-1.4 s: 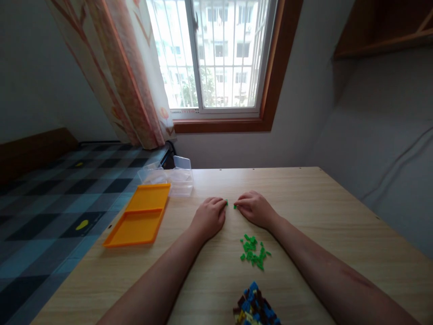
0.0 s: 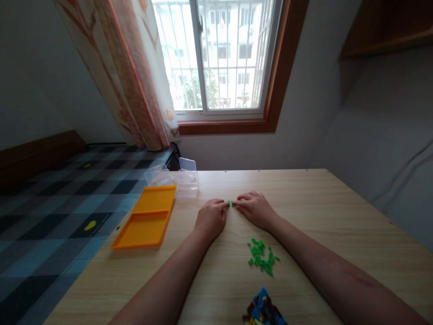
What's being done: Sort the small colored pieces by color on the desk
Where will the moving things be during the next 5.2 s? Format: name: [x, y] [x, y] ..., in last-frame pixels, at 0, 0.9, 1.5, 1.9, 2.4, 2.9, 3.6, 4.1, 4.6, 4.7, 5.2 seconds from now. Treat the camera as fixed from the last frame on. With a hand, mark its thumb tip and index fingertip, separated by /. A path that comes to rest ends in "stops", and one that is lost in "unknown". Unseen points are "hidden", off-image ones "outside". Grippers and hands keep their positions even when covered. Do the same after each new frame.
left hand: [225, 209]/[231, 206] [224, 210]/[231, 205] [225, 211]/[231, 206] [225, 210]/[231, 205] [225, 210]/[231, 205] [225, 210]/[230, 205] [224, 211]/[231, 202] [239, 227]/[247, 228] [235, 227]/[244, 231] [234, 225]/[240, 230] [253, 251]/[246, 238]
right hand: [237, 207]/[232, 204] [238, 207]/[232, 204] [238, 207]/[232, 204] [238, 207]/[232, 203] [238, 207]/[232, 203] [238, 207]/[232, 203] [239, 206]/[233, 201] [244, 202]/[239, 198] [247, 208]/[243, 206] [247, 212]/[243, 209] [248, 212]/[244, 211]

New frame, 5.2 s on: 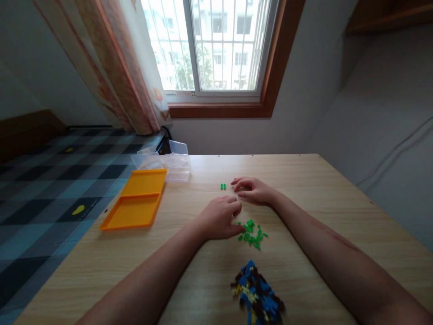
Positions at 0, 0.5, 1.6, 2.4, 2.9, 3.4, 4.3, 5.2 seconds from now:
small green brick: hidden hidden [246, 211] [238, 207] [238, 208] [235, 194] [230, 188] [230, 188]
left hand: [242, 230]/[235, 219] [230, 219]/[217, 212] [232, 218]/[216, 210] [229, 211]/[211, 205] [226, 204]/[211, 204] [220, 189]/[213, 198] [214, 194]/[223, 188] [213, 194]/[222, 189]
right hand: [238, 195]/[235, 194] [256, 216]/[251, 211] [247, 212]/[245, 212] [239, 200]/[233, 200] [240, 209]/[237, 207] [239, 191]/[232, 193] [238, 189]/[226, 186] [241, 192]/[228, 188]

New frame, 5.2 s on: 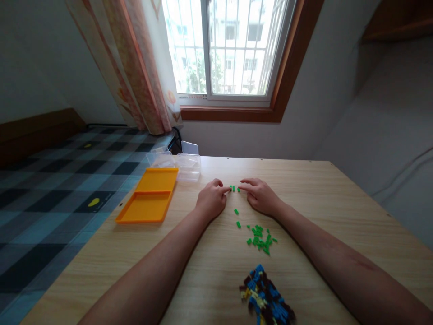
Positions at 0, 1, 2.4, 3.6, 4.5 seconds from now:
small green brick: [236, 212] [236, 212] [236, 212] [236, 211] [240, 190]
left hand: [223, 195]/[232, 190] [223, 195]/[233, 189] [220, 192]/[226, 187] [219, 191]/[223, 191] [220, 190]/[223, 193]
right hand: [250, 194]/[237, 189] [247, 196]/[235, 191] [242, 197]/[234, 192] [241, 210]/[238, 214] [243, 192]/[239, 192]

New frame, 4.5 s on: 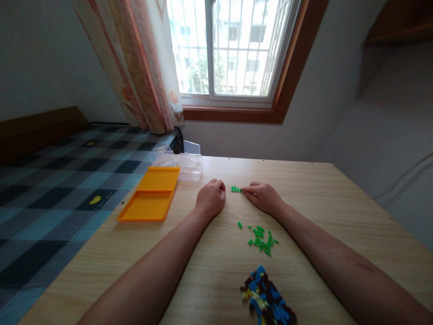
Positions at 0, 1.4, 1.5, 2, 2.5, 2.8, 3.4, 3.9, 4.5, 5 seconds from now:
small green brick: [240, 226] [248, 195] [247, 194] [247, 194] [247, 194] [247, 194] [243, 191] stops
right hand: [245, 192]/[240, 192] [250, 195]/[249, 195] [249, 192]/[247, 192] [246, 192]/[240, 190] [247, 192]/[242, 191] [250, 194]/[245, 194] [249, 192]/[243, 193] [249, 192]/[244, 193] [249, 193]/[243, 194] [251, 190]/[244, 189]

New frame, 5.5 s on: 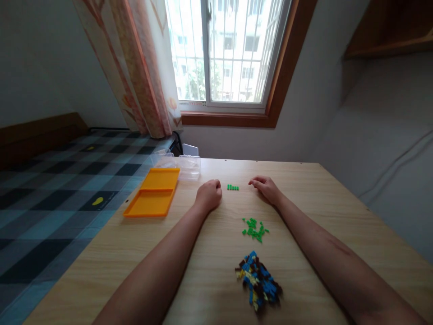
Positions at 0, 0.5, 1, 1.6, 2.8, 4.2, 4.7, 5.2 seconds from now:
left hand: [218, 189]/[220, 192] [220, 195]/[223, 198] [237, 213]/[229, 221] [242, 231]/[234, 227] [249, 230]/[254, 217] [238, 219]/[248, 221] [238, 227]/[252, 233] [237, 225]/[250, 232]
right hand: [252, 182]/[250, 186] [260, 202]/[262, 208] [260, 207]/[258, 217] [259, 209]/[255, 221] [265, 223]/[251, 201] [261, 207]/[254, 204] [261, 213]/[257, 219] [266, 203]/[260, 211]

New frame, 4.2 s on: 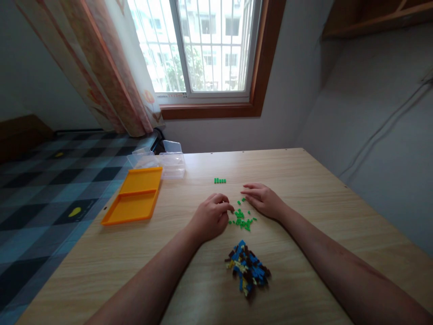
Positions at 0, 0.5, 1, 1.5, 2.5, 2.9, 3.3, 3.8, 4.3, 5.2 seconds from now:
small green brick: [244, 200] [244, 200] [244, 200] [244, 200] [243, 200] [241, 196] [241, 196] [241, 196] [240, 196] [237, 188]
left hand: [224, 212]/[235, 213] [226, 220]/[240, 224] [224, 218]/[237, 224] [225, 216]/[237, 222] [222, 206]/[231, 209] [222, 207]/[231, 210] [222, 214]/[230, 214] [222, 209]/[224, 203] [214, 196]/[215, 195] [204, 183]/[206, 181]
right hand: [247, 197]/[240, 195] [247, 203]/[244, 210] [251, 194]/[247, 201] [252, 193]/[248, 200] [244, 204]/[243, 211] [244, 203]/[240, 207] [248, 198]/[246, 204] [252, 189]/[249, 193] [250, 201]/[238, 200] [241, 186]/[236, 189]

